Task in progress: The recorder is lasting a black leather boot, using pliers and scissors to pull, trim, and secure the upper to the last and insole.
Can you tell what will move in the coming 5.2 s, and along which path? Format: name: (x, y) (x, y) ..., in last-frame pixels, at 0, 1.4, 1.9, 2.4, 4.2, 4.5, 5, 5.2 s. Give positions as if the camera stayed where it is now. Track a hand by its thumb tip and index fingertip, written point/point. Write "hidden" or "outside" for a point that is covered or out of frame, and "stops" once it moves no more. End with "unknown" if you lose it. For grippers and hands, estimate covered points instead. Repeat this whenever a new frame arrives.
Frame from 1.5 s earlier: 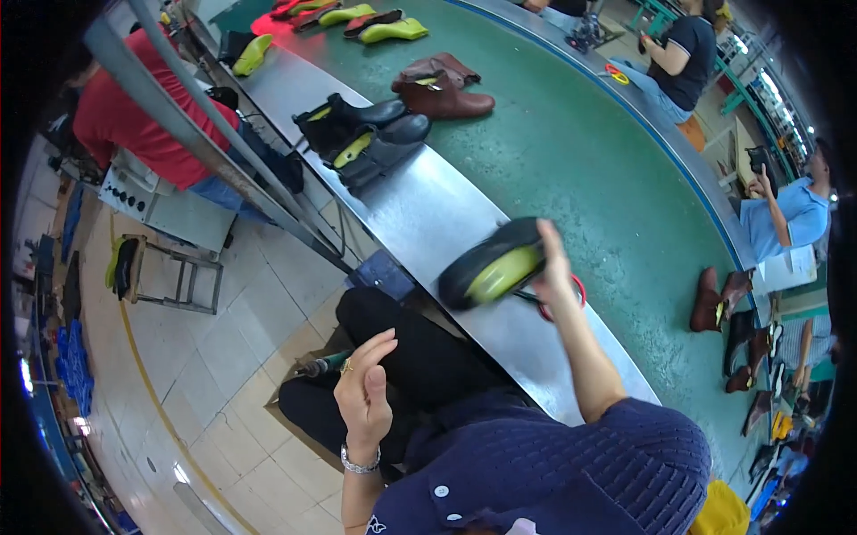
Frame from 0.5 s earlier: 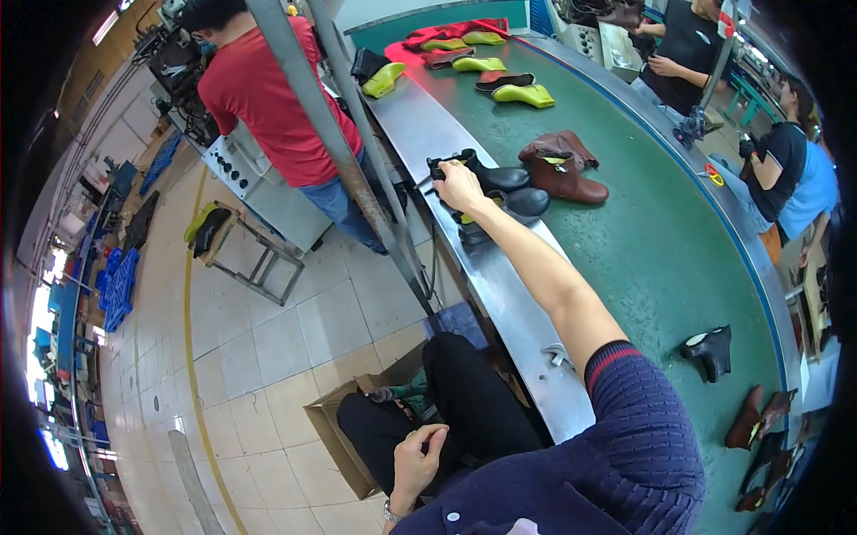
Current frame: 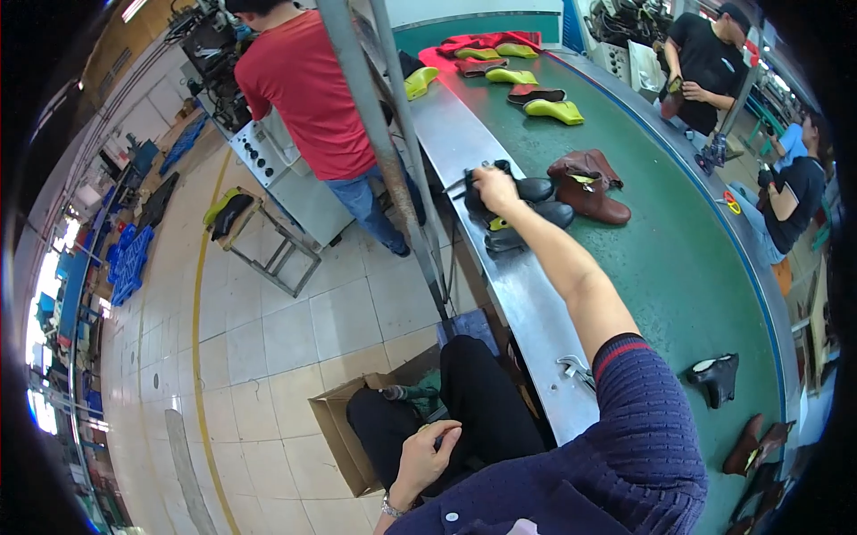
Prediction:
black leather ankle boot: (506, 189) (407, 438) (377, 456) (361, 459) (300, 412) (291, 406) (289, 412) (285, 411)
green-handled lasting pliers: (578, 373) (578, 373) (585, 381) (595, 375) (402, 401) (393, 398) (401, 400) (402, 399)
black string tie: hidden hidden (365, 455) (359, 393) (398, 412) (396, 410) stops
left hand: (459, 431)/(458, 425) (468, 451)/(415, 395) (380, 460)/(370, 442) (372, 403)/(374, 395) (379, 392)/(378, 376) (375, 390)/(375, 376) (376, 391)/(372, 376) (375, 397)/(367, 381)
right hand: (480, 181)/(480, 175) (453, 371)/(441, 352) (581, 390)/(587, 359) (586, 360)/(583, 356) (399, 406)/(404, 387) (384, 410)/(390, 382) (412, 419)/(396, 381) (419, 416)/(396, 381)

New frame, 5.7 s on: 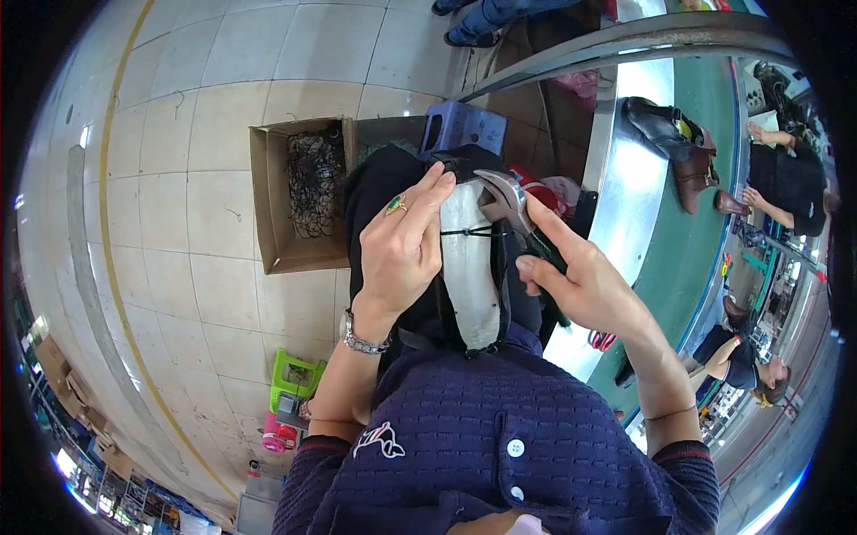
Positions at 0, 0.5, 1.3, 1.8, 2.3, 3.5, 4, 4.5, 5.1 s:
black leather ankle boot: (471, 261) (477, 260) (475, 268) (505, 256) (484, 249) (494, 294) (481, 298) (473, 307) (458, 300)
green-handled lasting pliers: (525, 227) (544, 166) (509, 197) (626, 273) (596, 298) (561, 304) (543, 347) (516, 346) (504, 346)
black string tie: (470, 231) (477, 231) (472, 230) (507, 295) (506, 290) hidden hidden hidden hidden
left hand: (431, 207)/(449, 178) (434, 220)/(454, 181) (438, 212)/(418, 178) (508, 317)/(476, 224) (492, 294)/(475, 245) (486, 346)/(441, 232) (506, 279)/(481, 258) (503, 283)/(474, 271) (477, 273)/(456, 263)
right hand: (530, 265)/(522, 199) (518, 227)/(510, 148) (532, 223)/(509, 151) (609, 293)/(622, 241) (587, 321)/(602, 278) (509, 350)/(552, 282) (530, 356)/(522, 340) (500, 354)/(512, 358) (490, 351)/(497, 354)

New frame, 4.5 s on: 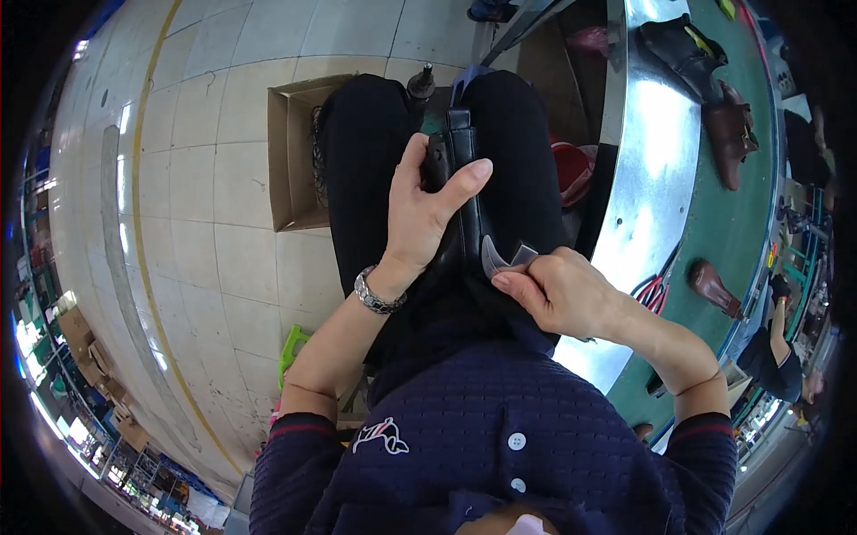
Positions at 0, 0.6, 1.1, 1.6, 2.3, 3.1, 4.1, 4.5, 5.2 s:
black leather ankle boot: (455, 207) (439, 194) (449, 212) (452, 176) (391, 170) (422, 154) (448, 155) (444, 158) (427, 152)
green-handled lasting pliers: (516, 265) (497, 260) (502, 275) (511, 261) (635, 192) (640, 196) (640, 196) (640, 196) (637, 185)
red-handled scissors: (653, 289) (653, 289) (653, 289) (653, 289) (653, 289) (667, 266) (572, 229) (658, 284) (686, 279)
black string tie: hidden hidden hidden hidden (370, 127) (427, 87) (440, 82) (452, 85) hidden
left hand: (489, 167)/(458, 164) (450, 148)/(434, 155) (469, 167)/(448, 175) (418, 212)/(427, 133) (383, 140)/(385, 126) (390, 133)/(387, 125) (433, 118)/(397, 69) (441, 95)/(434, 85) (312, 141)/(291, 139)
right hand: (495, 281)/(518, 299) (481, 272)/(498, 291) (481, 285)/(529, 317) (488, 263)/(507, 308) (625, 209)/(644, 190) (653, 282)/(637, 270) (533, 260)/(542, 275) (635, 286)/(646, 290) (629, 176)/(652, 175)

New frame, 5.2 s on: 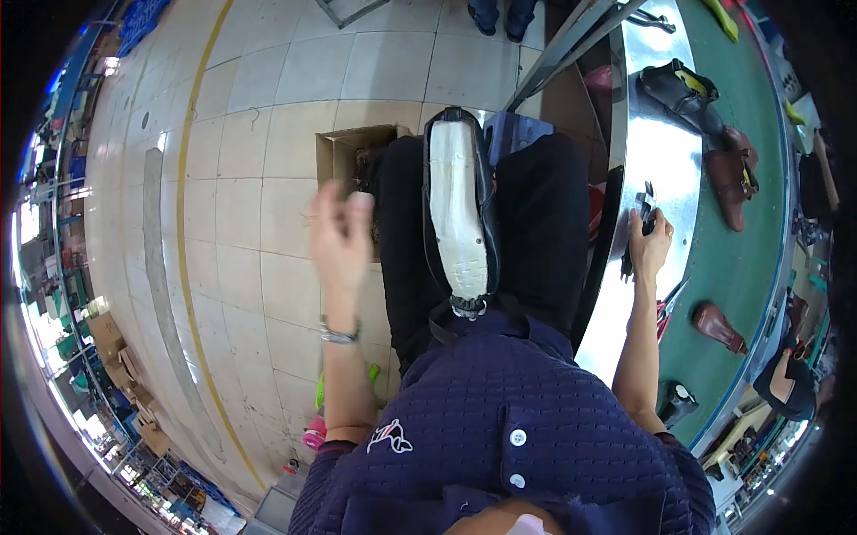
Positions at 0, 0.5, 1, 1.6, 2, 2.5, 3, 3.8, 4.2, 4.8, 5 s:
black leather ankle boot: (459, 211) (487, 203) (529, 132) (525, 129) (529, 133) (522, 128) (530, 125) (520, 124) (535, 122) stops
green-handled lasting pliers: (641, 225) (656, 250) (644, 225) (605, 137) (593, 147) (603, 107) (635, 73) (576, 98) (578, 150) (570, 157) (581, 89)
left hand: (368, 202)/(350, 197) (477, 228)/(461, 248) (552, 111)/(541, 100) (542, 160)/(528, 76) (537, 164)/(538, 97) (548, 149)/(547, 99) (547, 152)/(544, 105) (541, 138)/(535, 101) (516, 114)/(522, 87) (503, 148)/(497, 102) (507, 150)/(505, 103)
right hand: (637, 215)/(659, 212) (664, 234)/(650, 226) (630, 242)/(634, 206) (593, 161)/(580, 122) (592, 182)/(590, 135) (613, 128)/(605, 84) (613, 113)/(620, 73) (591, 137)/(582, 80) (582, 171)/(570, 125) (583, 176)/(570, 127) (573, 149)/(569, 90)

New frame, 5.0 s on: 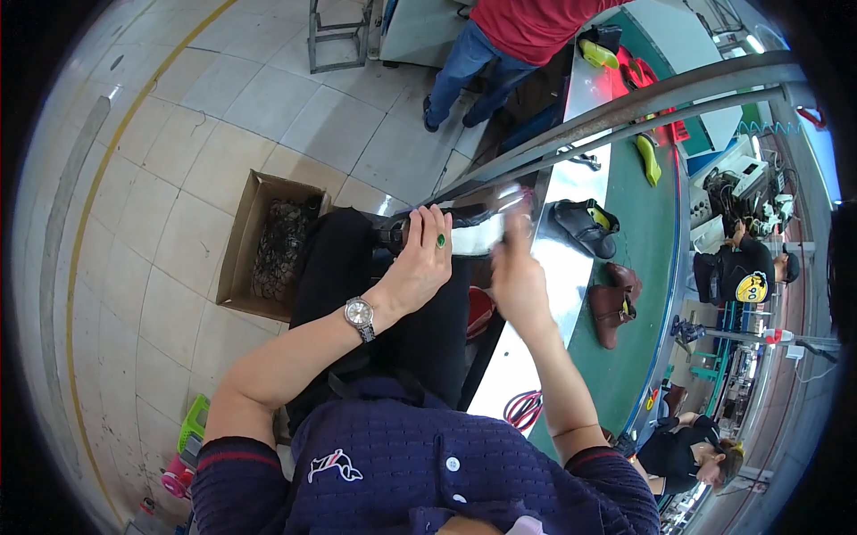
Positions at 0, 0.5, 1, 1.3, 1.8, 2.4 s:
black leather ankle boot: (455, 231) (448, 230) (456, 229) (455, 230) (399, 294) (389, 294)
green-handled lasting pliers: (509, 221) (479, 221) (452, 226) (443, 229) (471, 306) (402, 304)
left hand: (429, 252)/(440, 213) (430, 249)/(434, 216) (404, 243)/(414, 208) (409, 244)/(417, 213) (399, 312)/(361, 258) (371, 302)/(357, 280)
right hand: (484, 262)/(495, 215) (478, 252)/(495, 197) (458, 253)/(471, 207) (448, 258)/(465, 212) (466, 322)/(469, 277) (426, 332)/(398, 281)

